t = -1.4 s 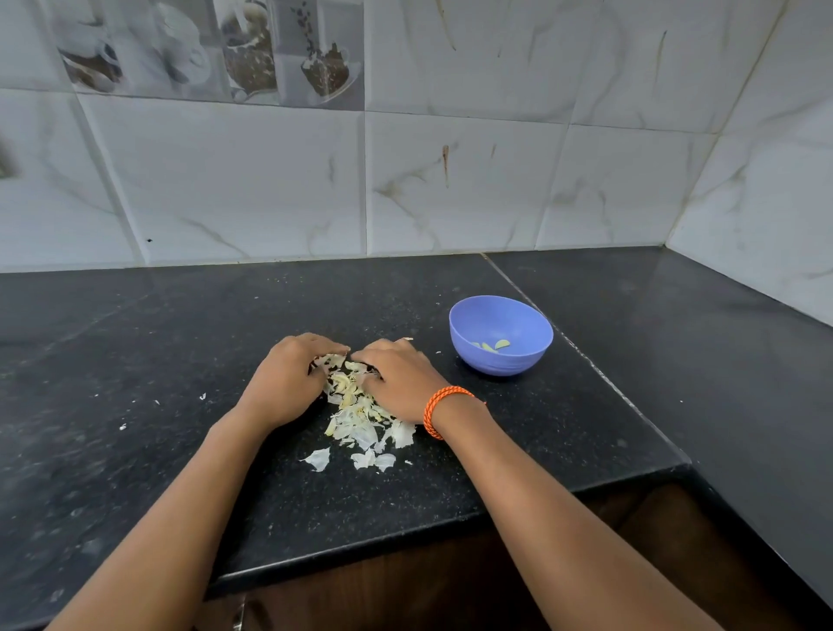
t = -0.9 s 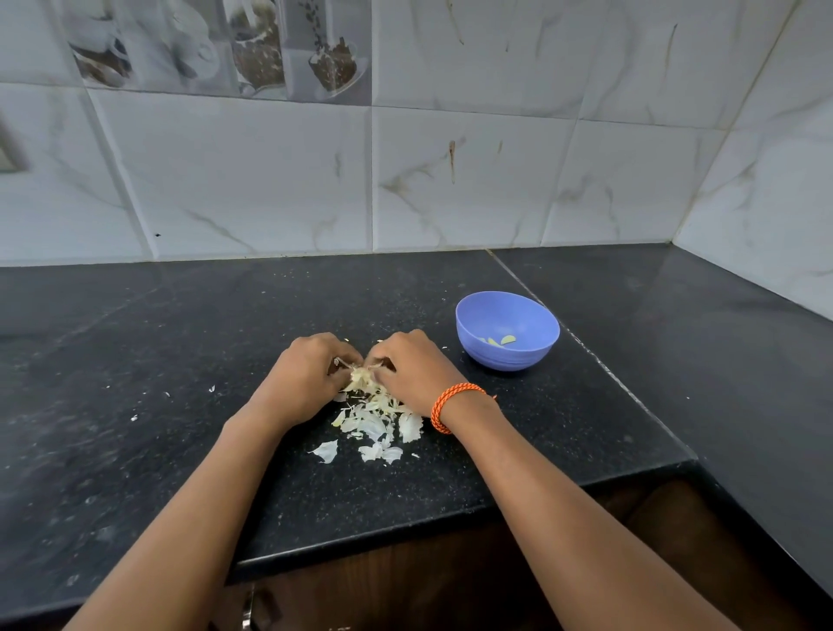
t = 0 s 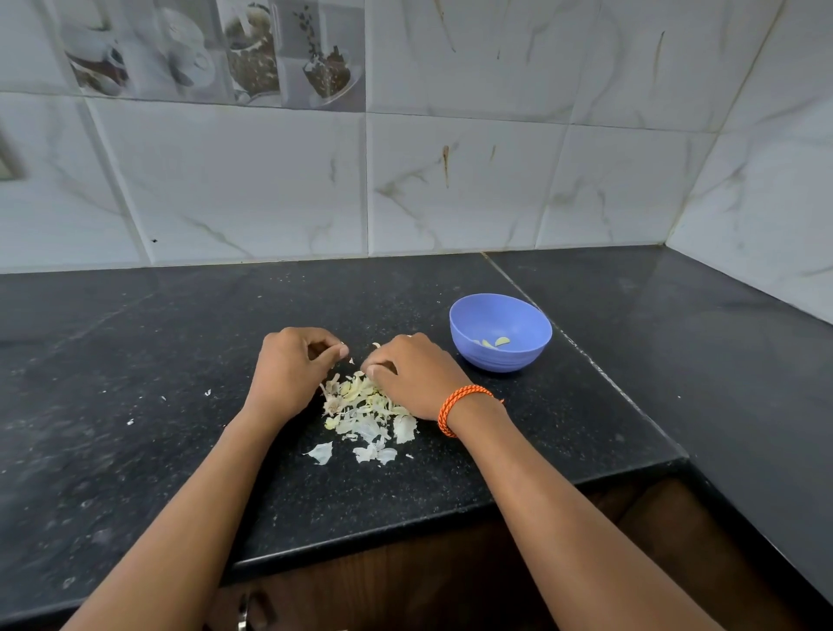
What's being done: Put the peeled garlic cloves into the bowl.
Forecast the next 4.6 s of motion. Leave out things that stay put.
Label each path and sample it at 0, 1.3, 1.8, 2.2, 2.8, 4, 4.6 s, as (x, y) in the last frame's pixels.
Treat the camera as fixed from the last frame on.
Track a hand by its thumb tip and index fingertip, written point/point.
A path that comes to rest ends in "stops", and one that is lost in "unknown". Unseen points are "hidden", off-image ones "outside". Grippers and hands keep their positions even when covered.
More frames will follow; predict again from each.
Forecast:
left hand: (344, 347)/(344, 355) (365, 341)/(373, 346) (368, 348)/(373, 353) (381, 351)/(379, 353) (385, 357)/(381, 356) (398, 379)/(415, 357) (385, 368)/(388, 371)
right hand: (379, 366)/(377, 385) (367, 350)/(367, 347) (379, 346)/(372, 339) (396, 347)/(387, 349) (398, 350)/(390, 350) (425, 366)/(422, 364) (409, 365)/(400, 371)

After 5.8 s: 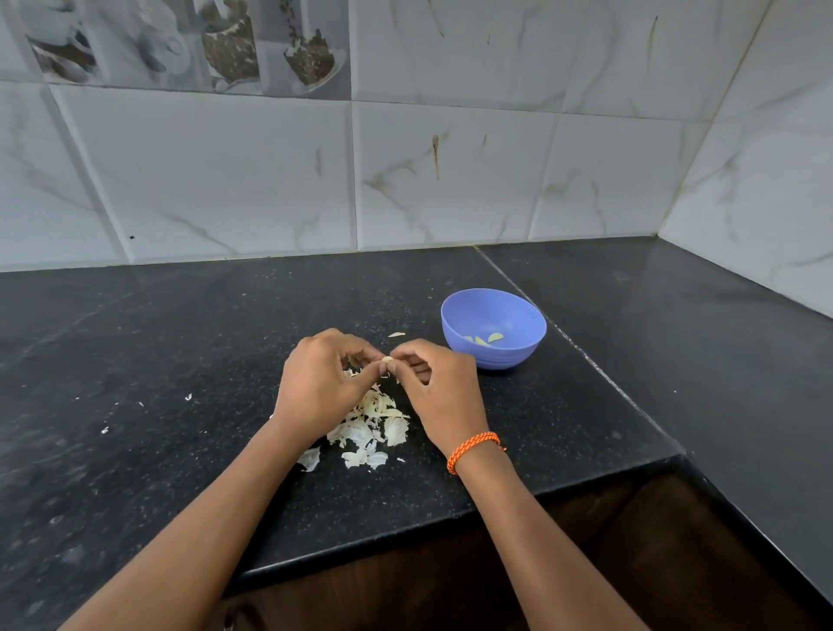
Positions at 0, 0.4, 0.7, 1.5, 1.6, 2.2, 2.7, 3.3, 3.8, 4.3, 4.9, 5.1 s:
left hand: (390, 361)/(387, 362) (385, 363)/(392, 367) (380, 358)/(386, 358) (375, 357)/(382, 359) (373, 357)/(379, 358) (378, 359)/(381, 360) (386, 367)/(390, 348) (383, 360)/(376, 347) (386, 362)/(381, 358) (382, 359)/(385, 371) (385, 354)/(389, 362) (389, 355)/(390, 361)
right hand: (392, 359)/(392, 354) (399, 360)/(394, 369) (404, 359)/(393, 367) (410, 357)/(401, 348) (407, 360)/(398, 352) (379, 358)/(389, 365) (397, 352)/(397, 362) (397, 362)/(394, 358) (396, 361)/(394, 358) (400, 353)/(397, 360) (382, 355)/(397, 363) (385, 352)/(400, 362)

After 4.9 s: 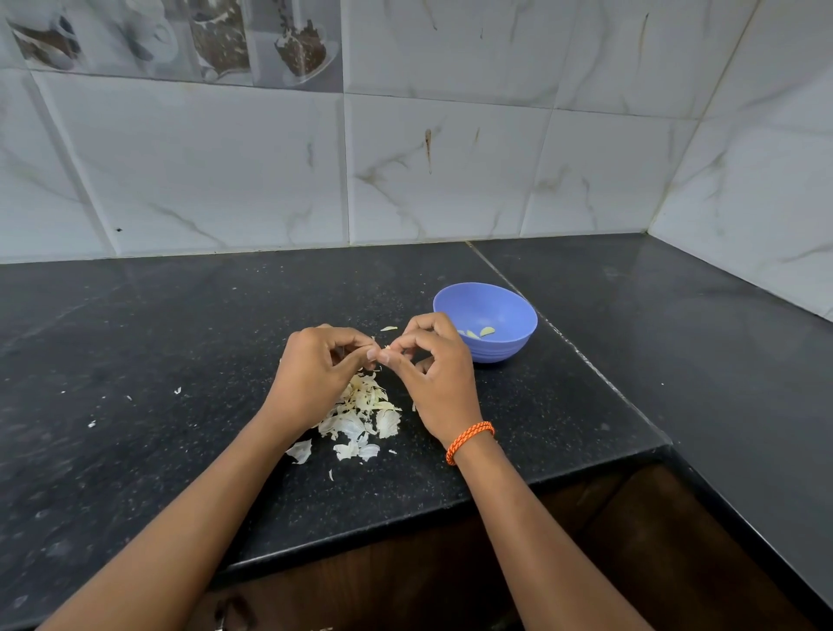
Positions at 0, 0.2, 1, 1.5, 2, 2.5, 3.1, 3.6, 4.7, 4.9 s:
small garlic clove: (380, 351) (383, 348) (382, 347) (371, 344) (366, 340) (374, 346) (449, 302) (385, 334) (363, 339) (365, 345)
left hand: (378, 347)/(381, 355) (381, 348)/(383, 354) (377, 356)/(375, 343) (371, 353)/(372, 338) (364, 341)/(360, 333) (368, 351)/(365, 345) (344, 330)/(354, 328) (377, 347)/(381, 339) (367, 343)/(365, 342) (372, 348)/(370, 344)
right hand: (374, 348)/(389, 355) (378, 344)/(393, 354) (376, 350)/(393, 354) (400, 336)/(393, 340) (385, 351)/(388, 362) (383, 355)/(374, 338) (463, 296)/(457, 308) (392, 318)/(397, 332) (390, 342)/(380, 338) (372, 345)/(370, 344)

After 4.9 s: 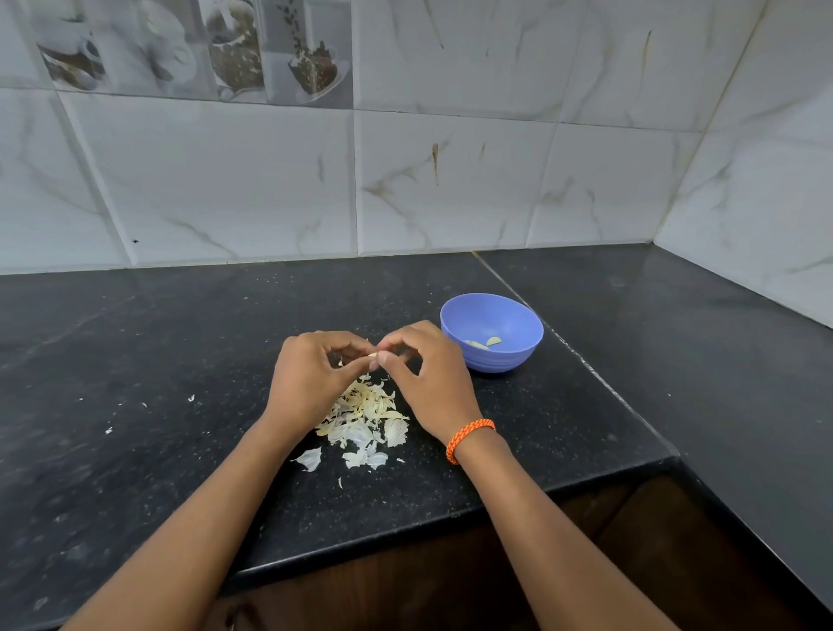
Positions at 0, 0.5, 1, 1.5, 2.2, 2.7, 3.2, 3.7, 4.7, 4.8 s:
small garlic clove: (374, 355) (451, 300) hidden hidden hidden hidden hidden hidden hidden hidden
left hand: (381, 358)/(379, 353) (359, 338)/(363, 341) (343, 350)/(353, 348) (319, 365)/(352, 360) (329, 385)/(345, 381) (344, 397)/(349, 390) (345, 368)/(355, 368) (345, 375)/(357, 379) (343, 350)/(347, 360) (333, 343)/(337, 355)
right hand: (381, 355)/(379, 354) (468, 305)/(462, 308) (430, 329)/(419, 332) (389, 371)/(365, 356) (354, 383)/(348, 382) (371, 367)/(356, 368) (395, 370)/(368, 383) (369, 395)/(369, 397) (371, 366)/(369, 371) (377, 358)/(363, 372)

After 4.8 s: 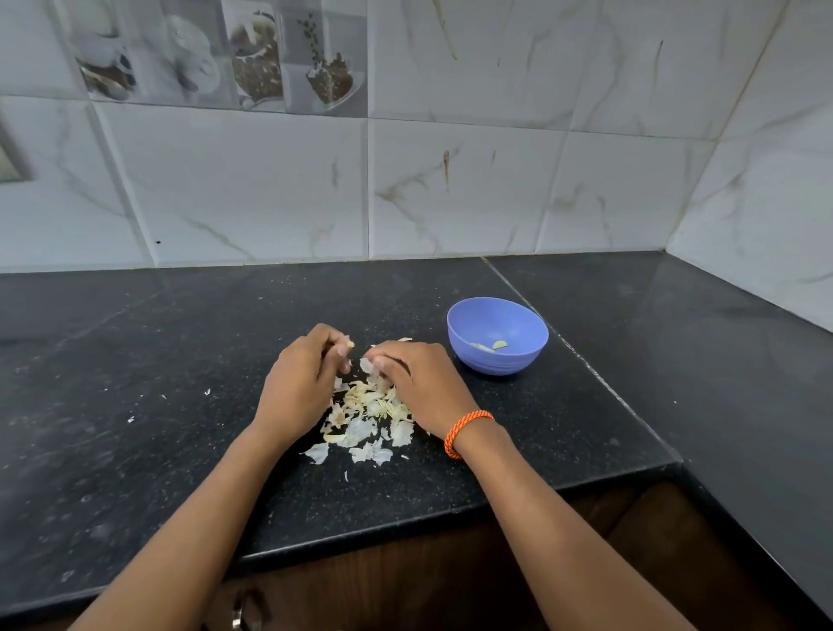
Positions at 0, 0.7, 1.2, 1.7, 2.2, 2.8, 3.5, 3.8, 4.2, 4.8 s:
small garlic clove: (349, 343) (361, 344) (376, 357) (366, 349) (387, 363) (395, 366) (397, 362) (399, 363) stops
left hand: (342, 341)/(346, 353) (353, 344)/(351, 355) (369, 357)/(364, 367) (357, 350)/(354, 361) (386, 362)/(379, 370) (389, 361)/(392, 374) (392, 360)/(399, 362) (397, 365)/(397, 365) (393, 364)/(388, 370) (394, 373)/(384, 379)
right hand: (384, 357)/(371, 370) (371, 374)/(377, 379) (390, 376)/(380, 380) (388, 382)/(368, 361) (392, 363)/(395, 365) (404, 362)/(397, 373) (405, 363)/(405, 356) (403, 364)/(405, 359) (399, 365)/(404, 362) (401, 369)/(398, 367)

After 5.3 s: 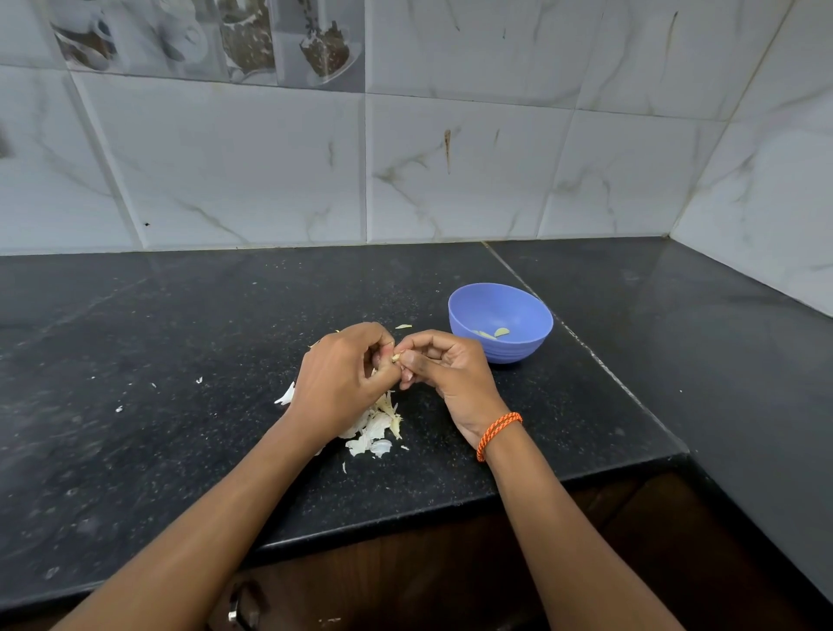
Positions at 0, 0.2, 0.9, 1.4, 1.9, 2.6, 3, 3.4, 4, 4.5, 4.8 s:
left hand: (394, 363)/(383, 368) (361, 337)/(362, 346) (386, 359)/(401, 360) (399, 356)/(395, 365) (398, 362)/(390, 366) (371, 349)/(379, 349) (370, 345)/(377, 348) (392, 361)/(389, 354) (387, 358)/(387, 357) (382, 352)/(386, 353) (384, 349)/(385, 355)
right hand: (401, 357)/(396, 356) (407, 355)/(401, 353) (406, 352)/(405, 341) (399, 360)/(406, 351) (406, 357)/(403, 355) (405, 345)/(392, 341) (407, 364)/(397, 368) (401, 352)/(397, 358) (396, 348)/(398, 361) (398, 352)/(392, 361) (401, 351)/(395, 339)

